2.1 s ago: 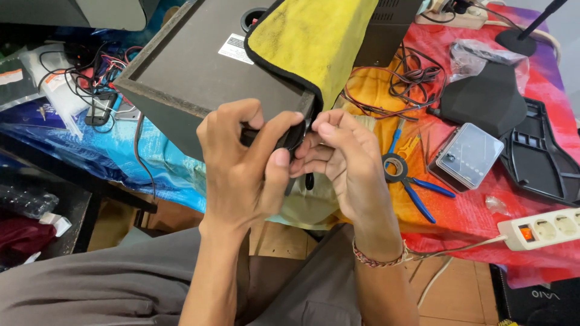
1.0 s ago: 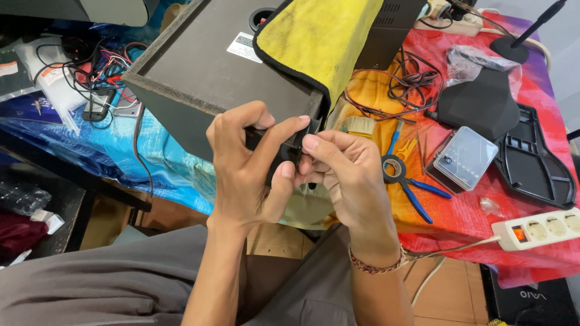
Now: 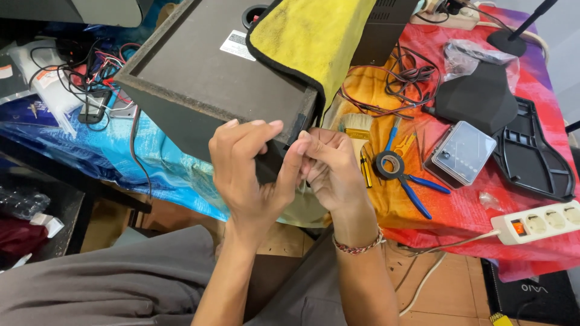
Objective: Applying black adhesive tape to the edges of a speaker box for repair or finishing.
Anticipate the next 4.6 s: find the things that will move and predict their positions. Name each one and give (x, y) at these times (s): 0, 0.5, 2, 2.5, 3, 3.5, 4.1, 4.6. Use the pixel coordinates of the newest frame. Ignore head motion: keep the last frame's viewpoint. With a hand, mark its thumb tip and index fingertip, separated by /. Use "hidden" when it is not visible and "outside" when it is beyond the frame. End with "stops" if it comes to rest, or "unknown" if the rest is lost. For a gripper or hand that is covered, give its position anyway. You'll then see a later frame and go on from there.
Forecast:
dark speaker box: (222, 71) (222, 71) (222, 71) (222, 71) (222, 71) (220, 87) (257, 92) (270, 91)
yellow microfiber cloth: (313, 40) (313, 40) (313, 40) (313, 40) (313, 40) (294, 22) (298, 20) (304, 18)
left hand: (299, 141)/(275, 128) (291, 157)/(273, 142) (295, 206)/(286, 153) (302, 198)/(266, 158) (284, 199)/(271, 167) (172, 152)/(136, 126) (177, 167)/(154, 138) (232, 186)/(186, 141)
right hand: (299, 138)/(310, 162) (308, 121)/(309, 155) (303, 123)/(293, 178) (294, 120)/(289, 167) (279, 161)/(324, 161) (263, 165)/(307, 136) (343, 151)/(378, 125) (379, 136)/(393, 108)

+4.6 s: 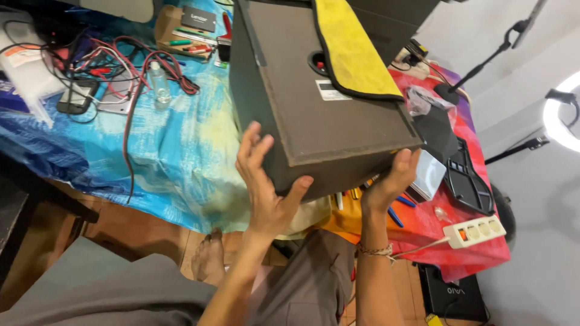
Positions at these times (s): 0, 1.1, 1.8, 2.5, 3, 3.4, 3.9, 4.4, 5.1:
dark speaker box: (317, 104) (323, 106) (307, 100) (298, 92) (296, 89) (293, 87) (291, 86) (279, 95) (279, 95)
yellow microfiber cloth: (352, 53) (351, 49) (331, 40) (314, 33) (316, 33) (313, 31) (313, 32) (333, 55) (333, 55)
left hand: (311, 177)/(270, 136) (335, 141)/(333, 119) (366, 136)/(357, 127) (333, 134)/(290, 98) (355, 154)/(314, 117) (362, 158)/(332, 123) (358, 149)/(329, 117) (394, 183)/(371, 144) (383, 214)/(382, 210)
right hand: (409, 150)/(414, 130) (342, 191)/(429, 138) (379, 180)/(425, 113) (400, 152)/(436, 109) (406, 152)/(436, 143) (400, 154)/(422, 153) (398, 154)/(423, 144) (390, 161)/(427, 160) (404, 200)/(409, 193)

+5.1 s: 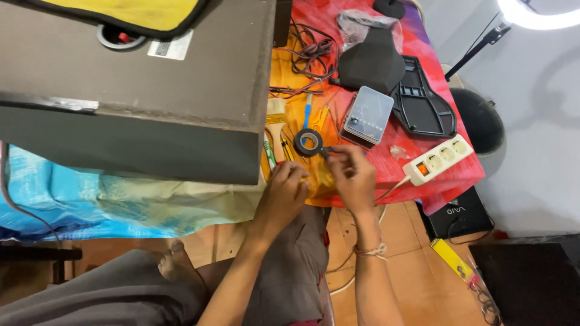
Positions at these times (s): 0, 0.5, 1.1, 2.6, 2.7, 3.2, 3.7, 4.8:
roll of black tape: (308, 142) (321, 145) (339, 174) (297, 213) (292, 213) (287, 201) (294, 164) (293, 156)
left hand: (307, 183)/(307, 177) (311, 165)/(297, 135) (328, 203)/(313, 153) (264, 208)/(273, 210) (254, 207)/(266, 205) (214, 178)/(231, 172) (186, 149)/(203, 157) (192, 142)/(205, 148)
right hand: (328, 159)/(332, 150) (322, 159)/(323, 149) (373, 178)/(348, 165) (279, 257)/(302, 218) (276, 237)/(296, 216) (263, 211)/(296, 215) (263, 161)/(302, 166) (267, 161)/(309, 172)

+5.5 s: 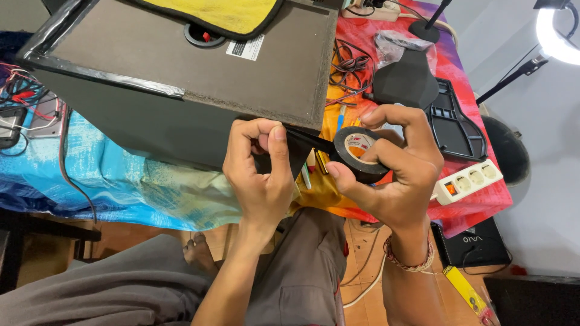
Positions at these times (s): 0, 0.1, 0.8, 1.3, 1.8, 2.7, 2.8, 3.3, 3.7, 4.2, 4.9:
roll of black tape: (360, 153) (359, 154) (359, 156) (360, 154) (360, 151) (438, 199) (435, 200) (409, 189) (401, 183) (363, 154) (360, 139)
left hand: (273, 129)/(279, 137) (273, 129)/(279, 137) (275, 130)/(280, 135) (273, 130)/(280, 137) (272, 132)/(277, 142) (392, 200)/(384, 190) (375, 182)/(377, 176) (341, 178)/(351, 162) (330, 176)/(333, 179) (292, 136)/(288, 131) (281, 130)/(285, 133)
right hand: (333, 159)/(368, 171) (333, 160)/(367, 171) (335, 159)/(366, 170) (334, 156)/(365, 169) (335, 154)/(365, 166) (436, 193)/(432, 210) (434, 196)/(431, 212) (408, 200)/(404, 202) (396, 194)/(400, 199) (340, 156)/(365, 161) (338, 142)/(363, 149)

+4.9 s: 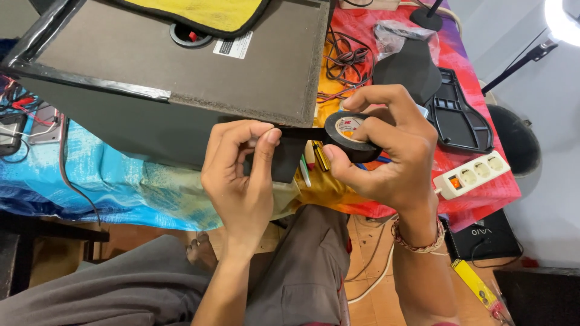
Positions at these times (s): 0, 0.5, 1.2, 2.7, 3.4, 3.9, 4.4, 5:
roll of black tape: (352, 136) (372, 147) (423, 183) (389, 183) (389, 185) (372, 169) (366, 168) (394, 175)
blue-handled cutters: (373, 162) (373, 162) (373, 162) (373, 162) (373, 162) (373, 162) (384, 169) (469, 178)
left hand: (270, 130)/(274, 132) (294, 147)/(295, 150) (362, 159)/(360, 163) (379, 190)/(365, 167) (399, 213)/(371, 157) (383, 186)/(363, 136) (376, 183)/(366, 135) (401, 206)/(405, 126)
right hand: (330, 140)/(356, 147) (351, 150)/(374, 158) (400, 177)/(420, 196) (397, 178)/(397, 196) (390, 179)/(387, 198) (381, 165)/(385, 150) (364, 184)/(382, 166) (415, 179)/(415, 168)

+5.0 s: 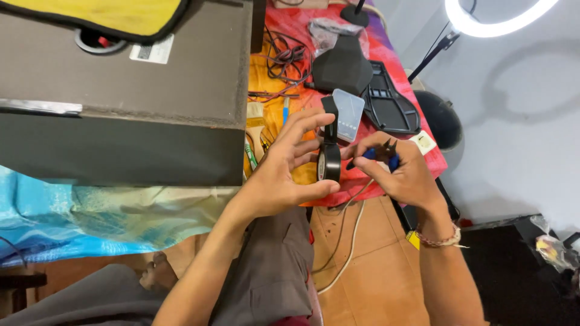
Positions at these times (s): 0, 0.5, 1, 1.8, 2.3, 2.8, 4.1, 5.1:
roll of black tape: (329, 163) (271, 152) outside outside outside outside outside outside
blue-handled cutters: (382, 156) (338, 221) hidden hidden hidden hidden hidden outside
left hand: (339, 190)/(333, 116) (290, 190)/(278, 67) outside outside outside outside outside outside
right hand: (352, 164)/(350, 154) (316, 171)/(332, 138) (132, 176)/(175, 148) (123, 198)/(159, 189) (128, 204)/(162, 196) (143, 202)/(170, 190) (117, 213)/(150, 198) (142, 200)/(169, 188)

